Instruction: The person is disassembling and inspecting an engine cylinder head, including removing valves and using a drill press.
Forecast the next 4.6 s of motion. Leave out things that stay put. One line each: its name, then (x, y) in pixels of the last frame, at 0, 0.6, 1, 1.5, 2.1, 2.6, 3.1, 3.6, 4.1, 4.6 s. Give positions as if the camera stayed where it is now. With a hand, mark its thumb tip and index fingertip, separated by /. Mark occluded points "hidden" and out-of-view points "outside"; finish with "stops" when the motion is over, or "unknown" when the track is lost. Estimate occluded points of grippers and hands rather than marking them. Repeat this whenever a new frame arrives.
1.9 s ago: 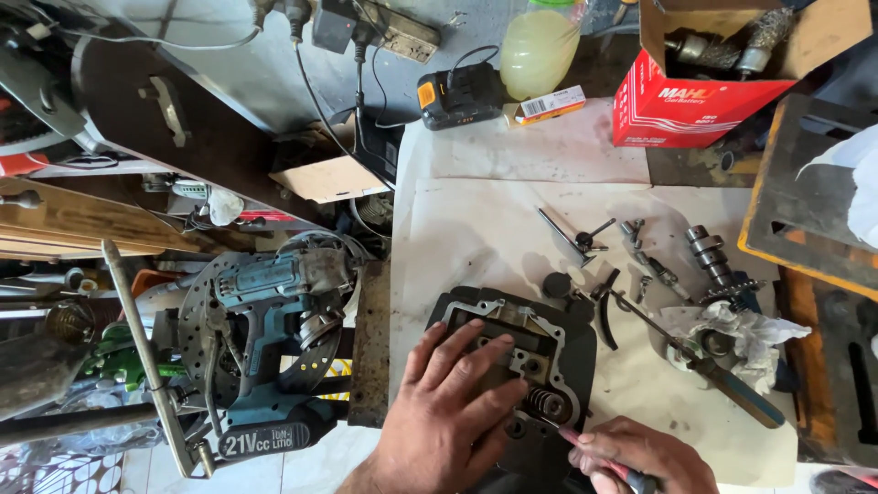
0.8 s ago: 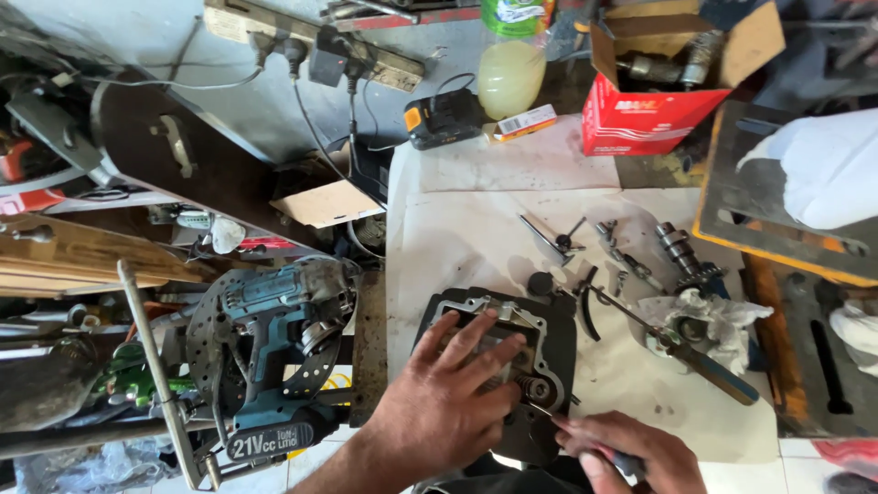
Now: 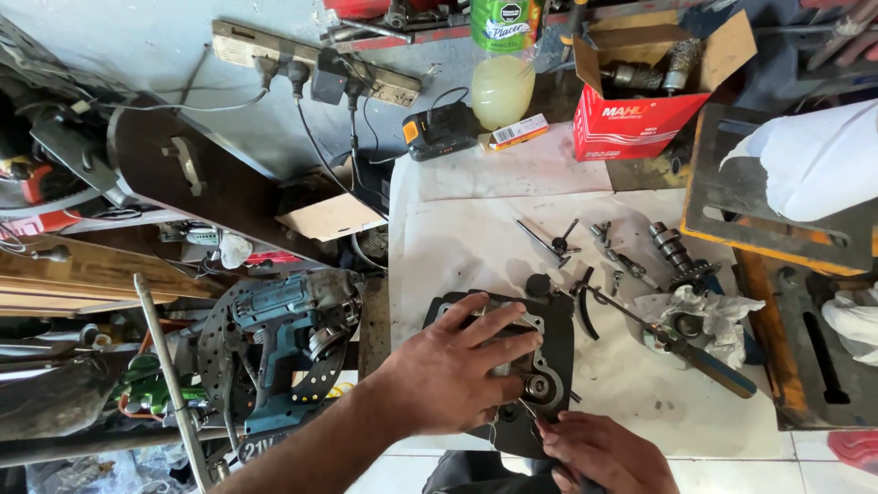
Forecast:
red-handled screwdriver: (557, 442) (565, 428) (584, 427) (605, 427) (639, 415) (608, 350) (608, 355) (608, 361) hidden hidden
left hand: (493, 411)/(506, 391) (499, 396)/(515, 368) (508, 386)/(524, 363) (512, 369)/(514, 345) (498, 363)/(505, 347) (498, 354)/(507, 342) (537, 390)/(535, 380) (538, 395)/(539, 381) (537, 392)/(543, 366) (519, 384)/(542, 368)
right hand: (554, 461)/(550, 433) (580, 455)/(574, 433) (609, 459)/(598, 434) (631, 455)/(616, 439) (659, 446)/(646, 433) (609, 406)/(602, 359) (582, 401)/(582, 379) (612, 413)/(615, 393) (554, 394)/(562, 378) (555, 375)/(558, 364)

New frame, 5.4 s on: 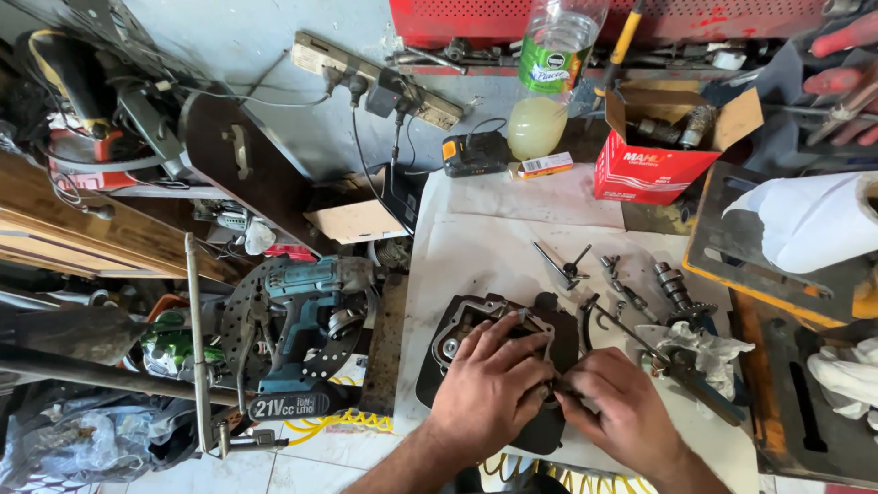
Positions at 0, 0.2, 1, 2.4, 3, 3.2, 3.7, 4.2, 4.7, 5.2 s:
left hand: (542, 393)/(546, 372) (547, 406)/(543, 384) (537, 418)/(509, 379) (544, 397)/(518, 376) (550, 400)/(536, 377) (552, 403)/(541, 377) (549, 403)/(543, 381) (544, 402)/(537, 373) (545, 426)/(553, 389) (545, 417)/(560, 389)
right hand: (560, 399)/(568, 383) (564, 407)/(569, 390) (570, 393)/(564, 376) (567, 393)/(556, 386) (569, 398)/(557, 388) (571, 397)/(560, 386) (578, 401)/(575, 392) (581, 408)/(557, 386) (593, 396)/(569, 373) (666, 370)/(670, 337)

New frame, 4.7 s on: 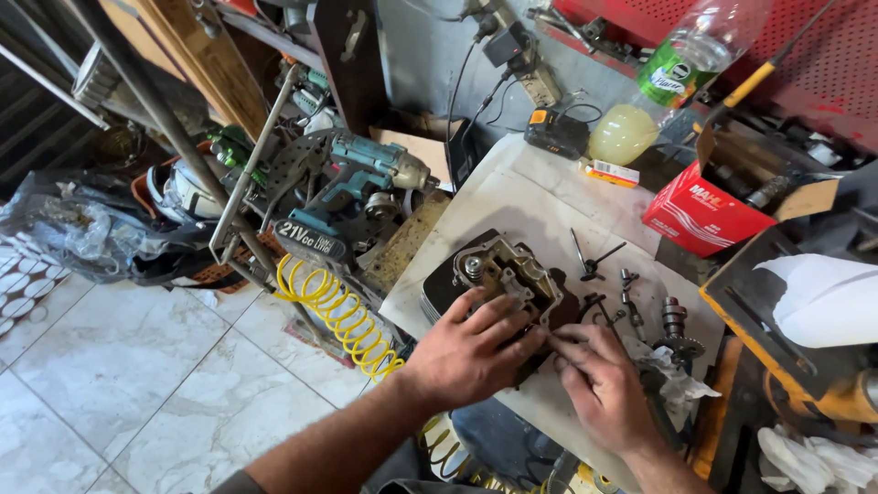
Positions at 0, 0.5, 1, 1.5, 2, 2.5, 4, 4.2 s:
long screwdriver with blue and yellow handle: hidden (634, 385) (667, 412) (628, 399) (610, 406) (589, 427) (628, 426) (651, 438)
left hand: (515, 362)/(543, 328) (517, 357)/(546, 337) (514, 348)/(548, 323) (512, 359)/(552, 337) (508, 362)/(545, 339) (509, 362)/(539, 337) (521, 361)/(556, 323) (523, 356)/(560, 300)
right hand: (563, 368)/(553, 340) (632, 391)/(649, 368) (681, 436)/(682, 390) (666, 442)/(646, 393) (655, 452)/(626, 394) (614, 428)/(612, 404) (656, 473)/(631, 411) (665, 468)/(661, 427)

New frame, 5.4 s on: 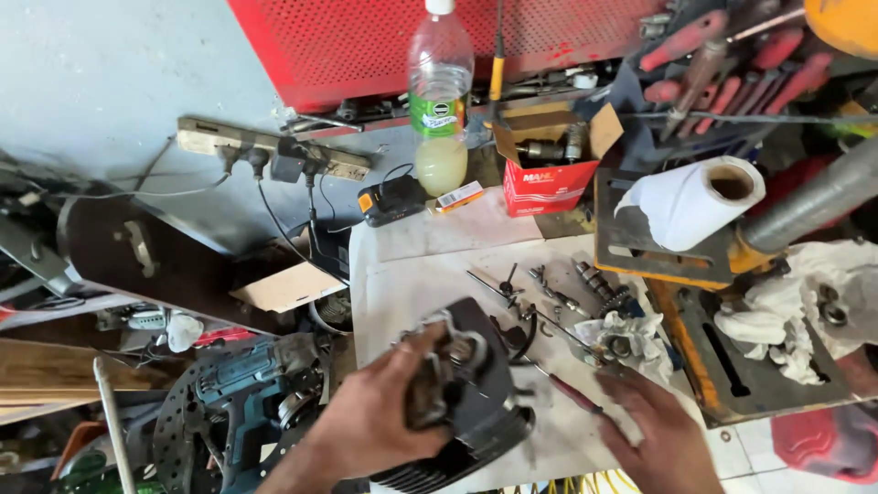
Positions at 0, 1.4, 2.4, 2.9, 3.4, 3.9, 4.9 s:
left hand: (439, 438)/(443, 327) (452, 444)/(454, 341) outside (270, 385)/(325, 298) outside/(452, 488) outside/(394, 477) (443, 458)/(424, 433)
right hand: (599, 420)/(598, 371) (669, 446)/(680, 415) (664, 383)/(662, 365) unknown

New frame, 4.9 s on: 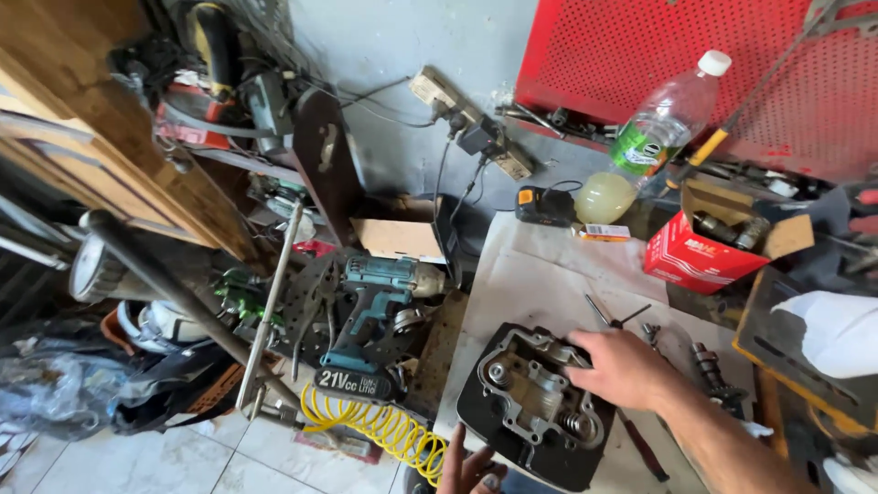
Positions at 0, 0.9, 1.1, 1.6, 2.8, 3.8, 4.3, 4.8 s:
black engine cylinder head: (539, 405) (531, 397) (519, 392) (523, 390) (530, 392) (539, 388) stops
blue utility knife: hidden hidden hidden hidden (751, 421) outside outside outside
left hand: (477, 457)/(462, 427) (497, 407)/(488, 358) (479, 403)/(468, 356) (485, 417)/(460, 370) (494, 425)/(463, 371) outside/(616, 470) outside (619, 483)/(613, 445)
right hand: (570, 374)/(572, 337) (582, 453)/(591, 443) (664, 470)/(681, 444) (678, 484)/(669, 452) (742, 448)/(763, 430) outside unknown

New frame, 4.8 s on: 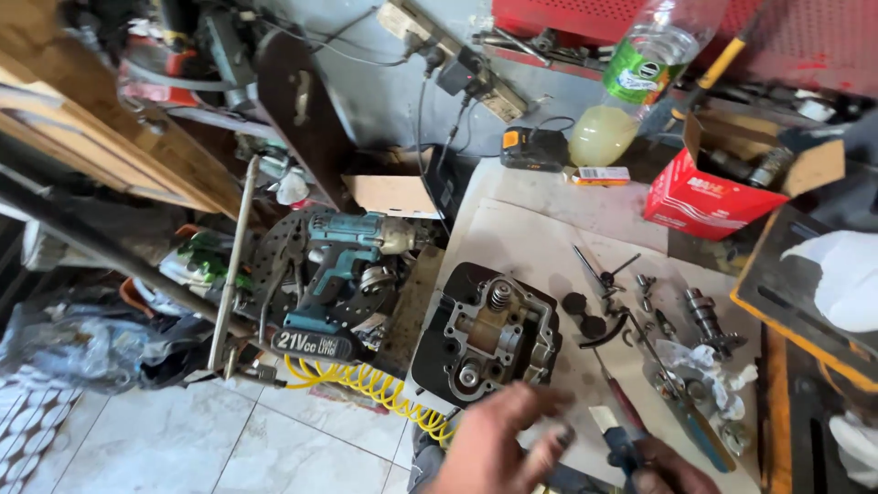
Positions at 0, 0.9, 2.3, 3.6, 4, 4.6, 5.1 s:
blue utility knife: (620, 446) (601, 433) (577, 400) (583, 404) (582, 408) (585, 402) (588, 397)
left hand: (564, 437)/(565, 397) (513, 385)/(546, 343) (511, 387)/(533, 356) (507, 380)/(534, 338) stops
right hand: (641, 469)/(638, 452) (585, 420)/(592, 430) (554, 387)/(564, 385) (561, 396)/(583, 407) (560, 398)/(578, 398) stops

